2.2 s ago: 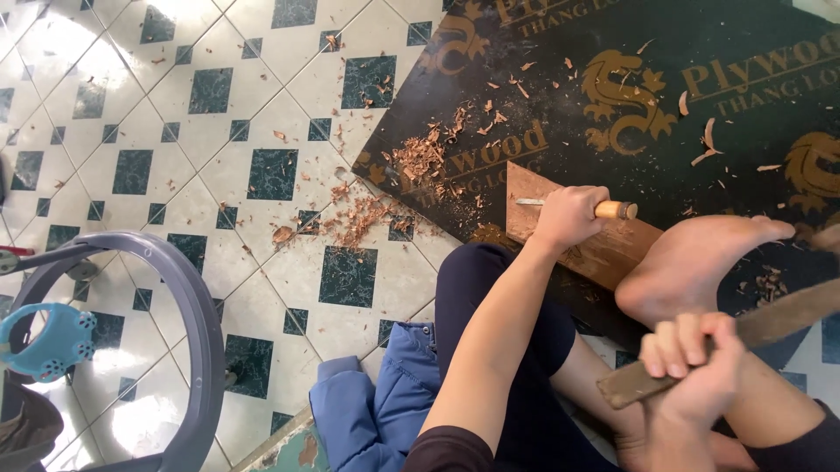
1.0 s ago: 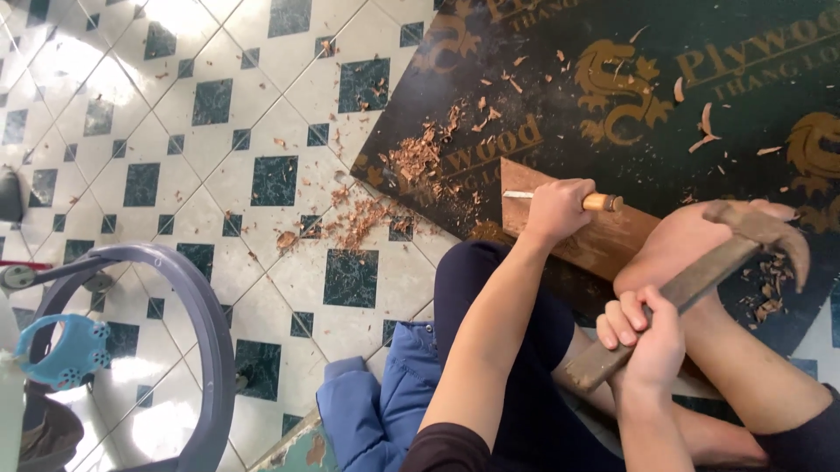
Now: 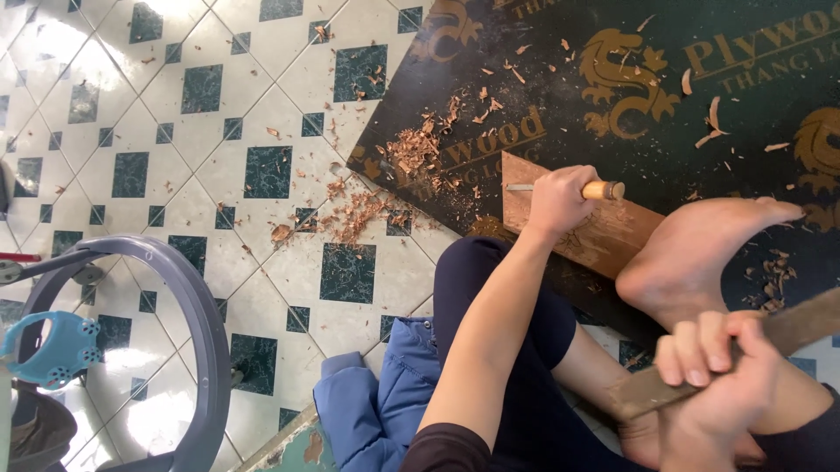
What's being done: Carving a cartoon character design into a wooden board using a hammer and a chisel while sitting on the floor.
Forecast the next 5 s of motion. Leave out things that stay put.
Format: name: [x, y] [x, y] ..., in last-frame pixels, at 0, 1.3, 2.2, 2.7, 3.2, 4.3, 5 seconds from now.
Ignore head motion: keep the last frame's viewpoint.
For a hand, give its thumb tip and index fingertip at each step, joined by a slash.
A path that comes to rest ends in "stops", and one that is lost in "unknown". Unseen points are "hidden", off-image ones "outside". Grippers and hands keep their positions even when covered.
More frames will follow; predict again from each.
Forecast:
claw hammer with wooden handle: [781, 333] [668, 256] [758, 291] [690, 270] [757, 309] [657, 262] [763, 326]
right hand: [734, 319]/[724, 333] [629, 278]/[633, 301] [696, 297]/[693, 313] [651, 290]/[651, 307] [704, 309]/[701, 328] [630, 285]/[627, 290] [711, 318]/[698, 348]

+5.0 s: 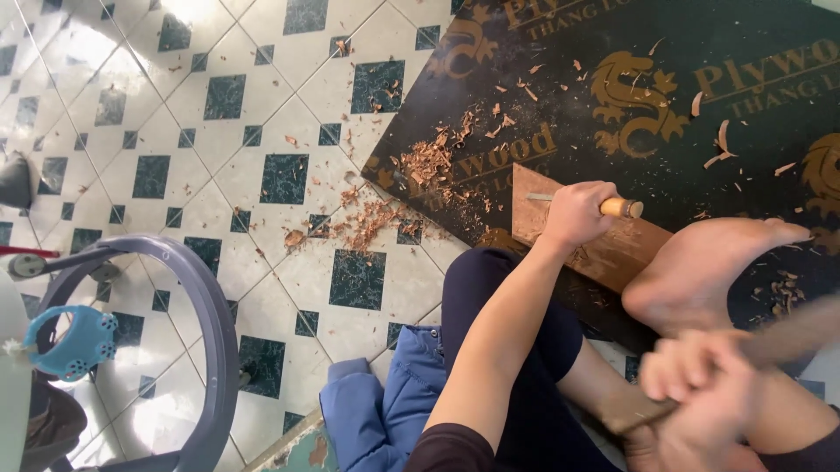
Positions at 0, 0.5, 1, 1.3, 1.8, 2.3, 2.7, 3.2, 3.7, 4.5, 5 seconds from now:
claw hammer with wooden handle: [768, 346] [668, 279] [651, 267] [659, 276] [665, 278] [717, 274] [695, 288] [769, 318] [707, 284] [672, 263] [766, 352]
left hand: [609, 211]/[611, 206] [606, 212]/[610, 206] [607, 213]/[608, 207] [600, 210]/[602, 204] [595, 204]/[596, 199] [604, 207]/[602, 202] [603, 207]/[604, 201] [600, 209]/[601, 205] [607, 205]/[604, 200] [599, 198]/[598, 193] [599, 198]/[597, 193]
right hand: [716, 336]/[702, 366] [638, 306]/[639, 322] [627, 297]/[627, 310] [631, 304]/[630, 313] [640, 300]/[638, 309] [663, 306]/[660, 331] [658, 314]/[652, 310] [709, 323]/[707, 323] [662, 306]/[658, 313] [635, 289]/[635, 296] [756, 330]/[746, 337]

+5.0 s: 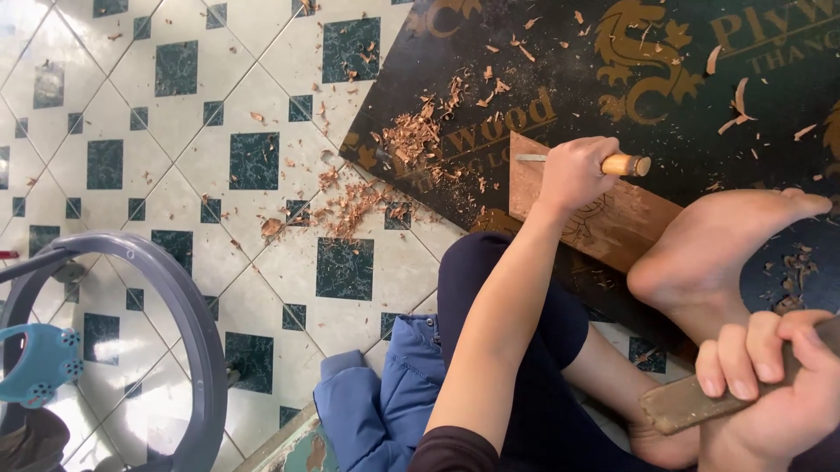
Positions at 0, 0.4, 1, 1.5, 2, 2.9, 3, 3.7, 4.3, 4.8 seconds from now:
claw hammer with wooden handle: [807, 351] [704, 250] [662, 243] [720, 244] [730, 250] [748, 260] [768, 282] hidden hidden hidden
chisel with wooden handle: [584, 161] [577, 158] [580, 155] [578, 158] [578, 158] [588, 149] [591, 154] [554, 142] [562, 152] [701, 235]
wooden board with cartoon design: [598, 208] [598, 208] [598, 208] [598, 208] [598, 208] [598, 208] [598, 208] [622, 208] [643, 216] [647, 243]
left hand: [608, 169]/[608, 164] [603, 166]/[604, 160] [610, 163]/[607, 158] [603, 165]/[602, 158] [604, 164]/[604, 156] [618, 153]/[614, 151] [621, 158]/[618, 156] [605, 141]/[593, 108] [606, 176]/[584, 146] [730, 248]/[719, 241]
right hand: [795, 325]/[786, 335] [659, 276]/[655, 289] [638, 275]/[637, 292] [677, 275]/[679, 289] [676, 281]/[674, 300] [696, 285]/[696, 303] [725, 300]/[720, 301] [800, 236]/outside [745, 260]/[829, 221] [734, 242]/[800, 225]

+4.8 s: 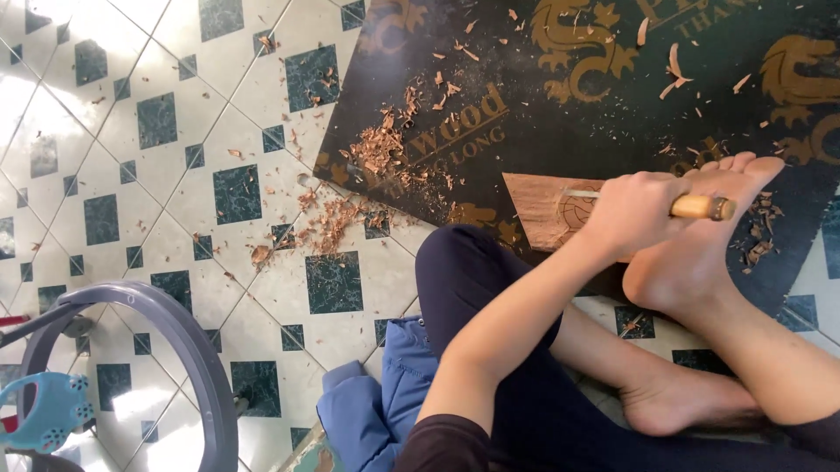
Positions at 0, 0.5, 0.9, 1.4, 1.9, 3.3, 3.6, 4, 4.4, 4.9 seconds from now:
claw hammer with wooden handle: hidden [802, 391] [746, 291] [732, 289] [677, 274] [814, 462] [783, 369] [765, 334] [715, 261] [729, 279]
chisel with wooden handle: [650, 201] [619, 198] [602, 194] [602, 188] [587, 193] [614, 201] [609, 194] [609, 194] [603, 189] [602, 184]
left hand: [677, 209]/[667, 204] [645, 199]/[646, 192] [632, 187]/[630, 190] [627, 191]/[630, 188] [618, 189]/[620, 189] [639, 196]/[638, 194] [638, 189]/[636, 186] [636, 181]/[635, 186] [631, 181]/[631, 182] [623, 184]/[627, 179]
right hand: [656, 203]/[710, 177] [773, 236]/[741, 239] [715, 327]/[707, 326] [670, 318]/[665, 313] [651, 311]/[645, 308] [717, 216]/[716, 234] [791, 331]/[779, 334] [765, 317]/[756, 317] [688, 305]/[684, 301] [695, 297]/[687, 291]

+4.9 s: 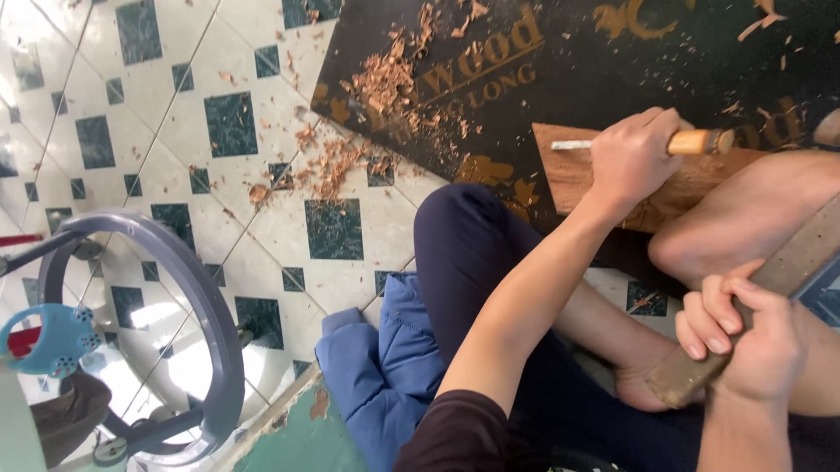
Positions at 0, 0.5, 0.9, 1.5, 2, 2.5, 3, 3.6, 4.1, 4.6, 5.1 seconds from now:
claw hammer with wooden handle: [785, 273] [748, 237] [810, 311] [836, 348] [837, 324] outside outside [778, 266] [800, 273] outside [785, 273]
chisel with wooden handle: [642, 143] [628, 149] [644, 159] [641, 170] [644, 169] [655, 171] [661, 167] [659, 162] [656, 162] [652, 164] [648, 169]
left hand: [668, 144]/[674, 139] [658, 143]/[659, 139] [687, 159]/[679, 156] [672, 173]/[679, 165] [685, 178]/[680, 166] [691, 164]/[688, 164] [697, 160]/[694, 161] [694, 147]/[692, 152] [691, 146]/[687, 149] [689, 148]/[686, 152] [680, 149]/[681, 156]
right hand: [736, 288]/[729, 282] [706, 273]/[702, 281] [778, 309]/[777, 308] [836, 346]/outside [813, 309]/[809, 324] [796, 332]/[786, 332] [807, 337]/[803, 328] [737, 310]/[733, 295] [748, 305]/[740, 294] outside [729, 299]/[729, 294]

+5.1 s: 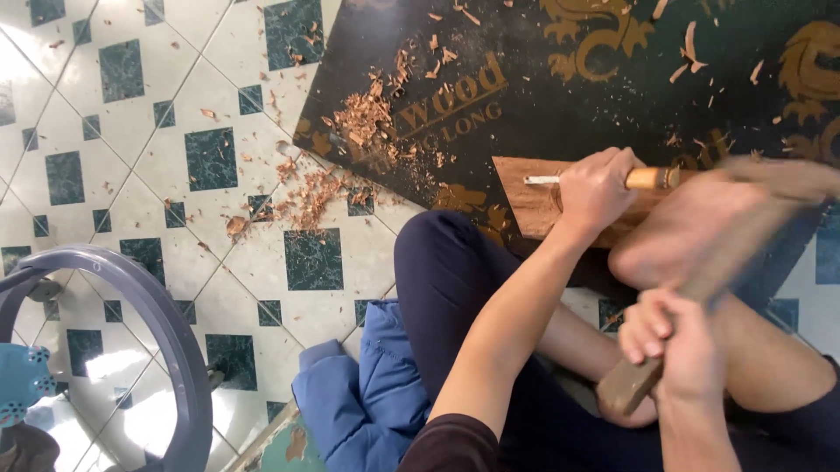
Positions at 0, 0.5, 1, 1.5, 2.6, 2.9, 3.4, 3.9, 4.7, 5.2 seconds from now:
claw hammer with wooden handle: [719, 262] [682, 255] [745, 275] hidden [696, 262] [695, 258] [722, 246] [688, 251] [682, 262] [734, 247]
chisel with wooden handle: [602, 178] [589, 173] [599, 176] [599, 176] [593, 169] [591, 165] [590, 153] [585, 160] [589, 164] [581, 160]
left hand: [628, 160]/[629, 166] [620, 163]/[625, 166] [636, 170]/[628, 172] [623, 168]/[625, 169] [618, 158]/[621, 161] [618, 160]/[620, 158] [611, 156]/[618, 153] [605, 153]/[608, 152] [619, 156]/[619, 154] [607, 154]/[611, 153]
right hand: [677, 289]/[676, 284] [653, 293]/[649, 287] [704, 304]/[698, 296] unknown

